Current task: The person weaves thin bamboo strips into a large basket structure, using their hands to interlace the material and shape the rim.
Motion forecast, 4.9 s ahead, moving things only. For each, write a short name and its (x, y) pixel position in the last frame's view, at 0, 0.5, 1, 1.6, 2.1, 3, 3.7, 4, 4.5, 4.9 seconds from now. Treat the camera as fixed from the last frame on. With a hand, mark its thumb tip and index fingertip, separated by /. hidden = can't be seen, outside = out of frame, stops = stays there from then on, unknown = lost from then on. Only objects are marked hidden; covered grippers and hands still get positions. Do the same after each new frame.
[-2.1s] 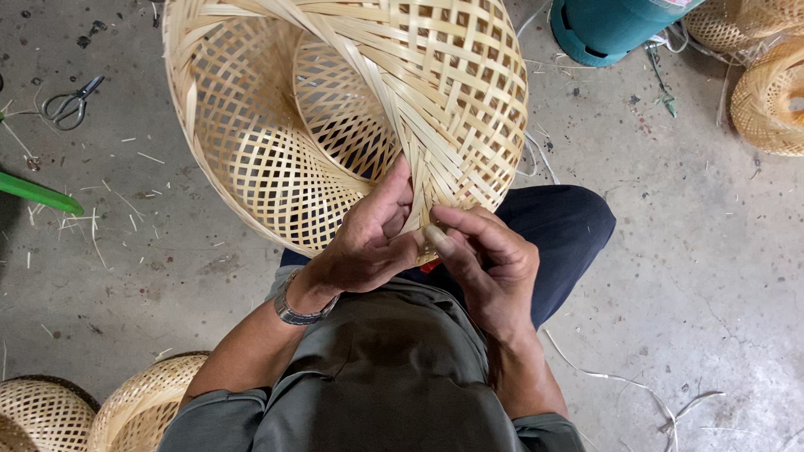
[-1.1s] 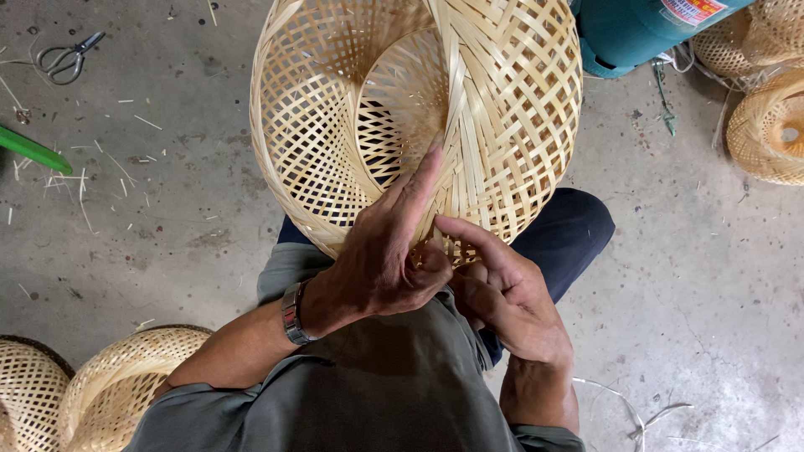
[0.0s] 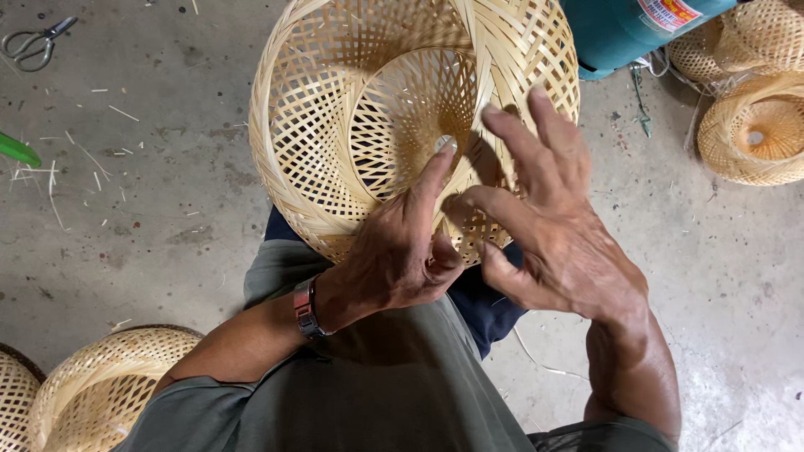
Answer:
large woven bamboo basket: (413, 116) (411, 116) (404, 109) (394, 112) (396, 119) (409, 130) (422, 136) (427, 144) (439, 150) (446, 149)
left hand: (464, 232)/(436, 148) (469, 237)/(426, 139) (457, 221)/(423, 138) (425, 215)/(440, 145) (448, 215)/(462, 175) (467, 240)/(461, 174) (456, 241)/(464, 187) (465, 244)/(466, 182) (458, 247)/(474, 183) (466, 250)/(468, 189)
right hand: (470, 247)/(469, 217) (474, 244)/(453, 212) (463, 255)/(452, 215) (470, 222)/(483, 176) (485, 220)/(547, 146) (476, 256)/(474, 216) (474, 262)/(475, 213) (473, 266)/(478, 222) (476, 277)/(482, 229) (473, 281)/(485, 238)

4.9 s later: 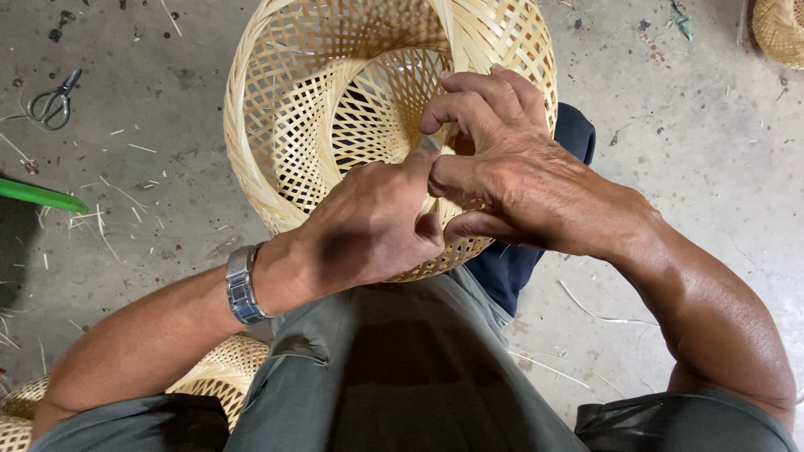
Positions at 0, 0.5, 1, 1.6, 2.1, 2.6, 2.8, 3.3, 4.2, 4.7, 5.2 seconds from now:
large woven bamboo basket: (391, 123) (400, 123) (393, 117) (385, 116) (382, 117) (376, 118) (375, 117) (373, 109) (358, 75) (348, 66) (345, 68)
left hand: (440, 224)/(429, 159) (431, 224)/(427, 131) (417, 221)/(411, 125) (417, 217)/(433, 160) (415, 223)/(436, 153) (407, 215)/(426, 158) (408, 214)/(427, 157) (401, 185)/(428, 153) (405, 198)/(422, 147) (409, 186)/(427, 136) (403, 190)/(421, 137)
right hand: (447, 256)/(453, 208) (446, 247)/(438, 198) (443, 226)/(437, 189) (444, 226)/(442, 199) (450, 222)/(433, 194) (461, 223)/(432, 194) (461, 221)/(432, 190) (534, 172)/(604, 111) (439, 210)/(518, 117) (436, 224)/(444, 190) (428, 238)/(437, 179)

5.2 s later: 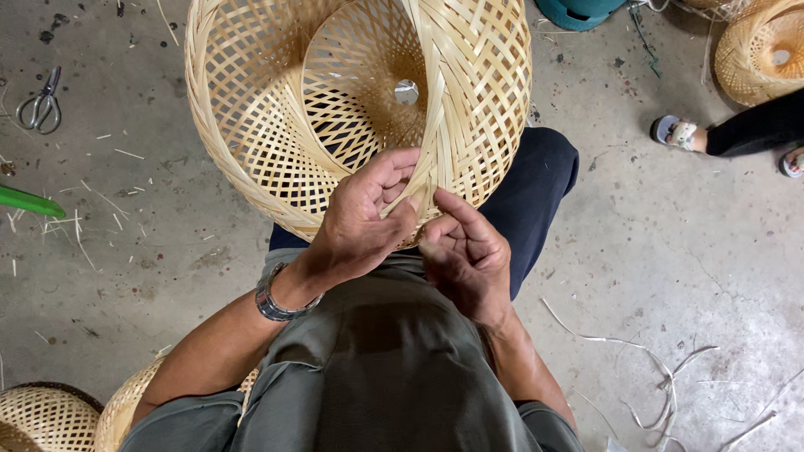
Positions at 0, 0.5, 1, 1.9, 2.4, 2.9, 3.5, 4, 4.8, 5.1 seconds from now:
large woven bamboo basket: (358, 85) (360, 85) (361, 86) (397, 122) (405, 132) (404, 134) (403, 135) (400, 134) (403, 137) (410, 137)
left hand: (410, 203)/(429, 154) (407, 210)/(426, 160) (407, 205)/(420, 152) (446, 237)/(426, 178) (422, 246)/(424, 174) (428, 242)/(417, 196) (429, 238)/(407, 208) (428, 244)/(408, 205) (379, 219)/(416, 184) (390, 208)/(425, 179)
right hand: (432, 251)/(440, 194) (432, 246)/(438, 192) (424, 250)/(433, 189) (464, 255)/(448, 210) (462, 245)/(447, 200) (460, 247)/(444, 204) (446, 262)/(430, 211) (435, 263)/(427, 212) (514, 233)/(586, 177) (479, 239)/(565, 181)

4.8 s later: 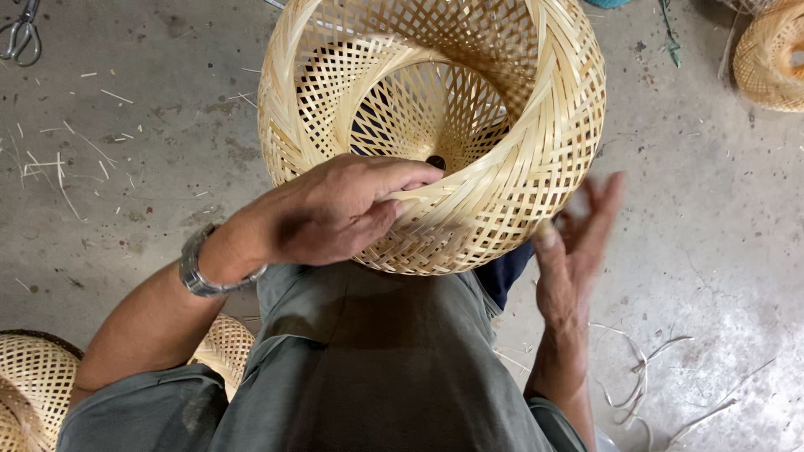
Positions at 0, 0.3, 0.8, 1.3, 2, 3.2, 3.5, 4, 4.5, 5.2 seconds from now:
left hand: (397, 205)/(440, 169) (409, 193)/(450, 164) (444, 191)/(481, 154) (434, 202)/(464, 169) (444, 202)/(471, 170) (455, 215)/(463, 158) (450, 208)/(463, 162) (458, 214)/(467, 169) (442, 216)/(482, 173) (494, 196)/(478, 199)
right hand: (538, 229)/(615, 173) (499, 232)/(592, 176) (476, 208)/(567, 146) (470, 213)/(557, 156) (476, 214)/(552, 163) (486, 213)/(549, 160) (469, 199)/(550, 148) (470, 232)/(488, 192) (537, 199)/(611, 156) (534, 216)/(608, 161)

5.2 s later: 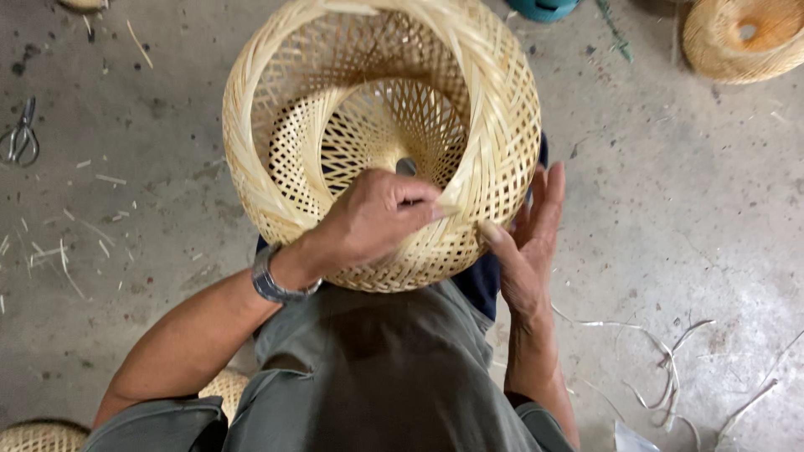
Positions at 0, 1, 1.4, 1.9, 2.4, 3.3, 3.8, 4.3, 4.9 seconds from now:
large woven bamboo basket: (382, 141) (378, 53) (379, 72) (387, 89) (396, 60) (567, 167) (518, 90) (524, 67) (526, 72)
left hand: (446, 211)/(436, 217) (252, 184)/(204, 101) (304, 206)/(206, 127) (312, 209)/(239, 144) (330, 206)/(263, 142) (373, 57)/(394, 19) (367, 76)/outside (370, 93)/(309, 17) (379, 108)/(311, 22)
right hand: (489, 224)/(553, 165) (510, 187)/(528, 128) (533, 98)/(495, 60) (504, 42)/(480, 29) (526, 95)/(615, 21) (559, 45)/outside (502, 90)/(505, 34) (381, 137)/(365, 131) (383, 138)/(376, 146)

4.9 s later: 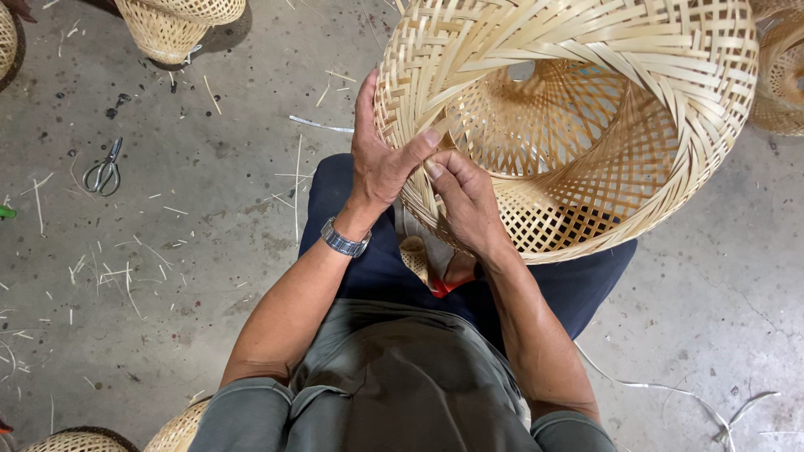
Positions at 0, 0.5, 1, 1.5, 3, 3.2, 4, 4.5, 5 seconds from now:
large woven bamboo basket: (563, 110) (562, 104) (563, 114) (559, 129) (547, 137) (550, 138) (547, 136) (550, 138) (562, 137)
left hand: (432, 139)/(375, 71) (455, 143)/(381, 65) (453, 144)/(387, 63) (438, 141)/(386, 67) (432, 143)/(387, 69) (434, 140)/(387, 68) (432, 139)/(387, 68) (437, 145)/(392, 69) (436, 151)/(390, 67)
right hand: (431, 167)/(424, 174) (442, 171)/(437, 166) (440, 170)/(437, 179) (434, 166)/(425, 174) (420, 178)/(423, 183) (416, 173)/(423, 162) (428, 182)/(421, 171) (430, 181)/(429, 180) (433, 171)/(425, 176)

